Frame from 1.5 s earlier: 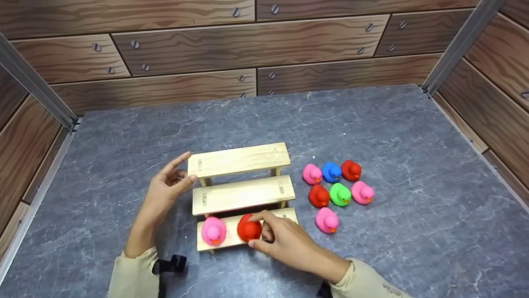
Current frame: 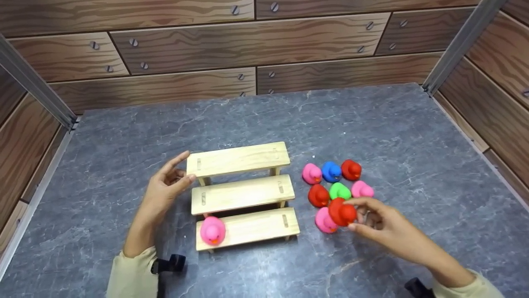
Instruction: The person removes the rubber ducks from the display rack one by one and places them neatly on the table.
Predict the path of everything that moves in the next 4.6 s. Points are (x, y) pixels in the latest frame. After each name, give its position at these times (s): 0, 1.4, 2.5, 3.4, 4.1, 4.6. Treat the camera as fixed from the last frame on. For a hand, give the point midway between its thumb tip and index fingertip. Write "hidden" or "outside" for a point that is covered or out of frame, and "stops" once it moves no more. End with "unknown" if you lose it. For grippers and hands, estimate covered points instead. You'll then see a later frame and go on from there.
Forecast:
red rubber duck: (342, 212) (351, 218) stops
right hand: (351, 218) (359, 223) (357, 216) (330, 219) (285, 224) (264, 233)

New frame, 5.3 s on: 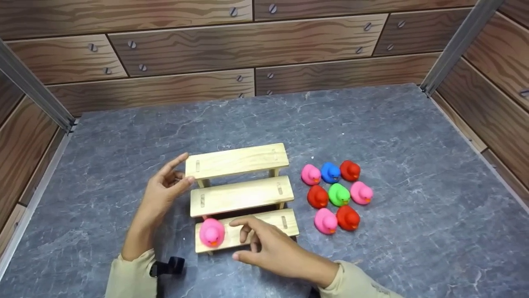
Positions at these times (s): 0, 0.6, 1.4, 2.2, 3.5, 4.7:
pink rubber duck: (212, 233) (212, 233) (211, 233) (211, 233) (252, 223) (332, 207)
right hand: (239, 241) (224, 241) (217, 238) (219, 240) (261, 231) (338, 215)

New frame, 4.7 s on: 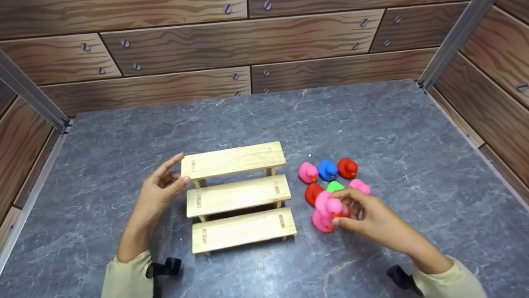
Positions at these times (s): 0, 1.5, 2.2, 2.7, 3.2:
pink rubber duck: (329, 205) (371, 210) stops
right hand: (335, 213) (377, 215) (376, 220) stops

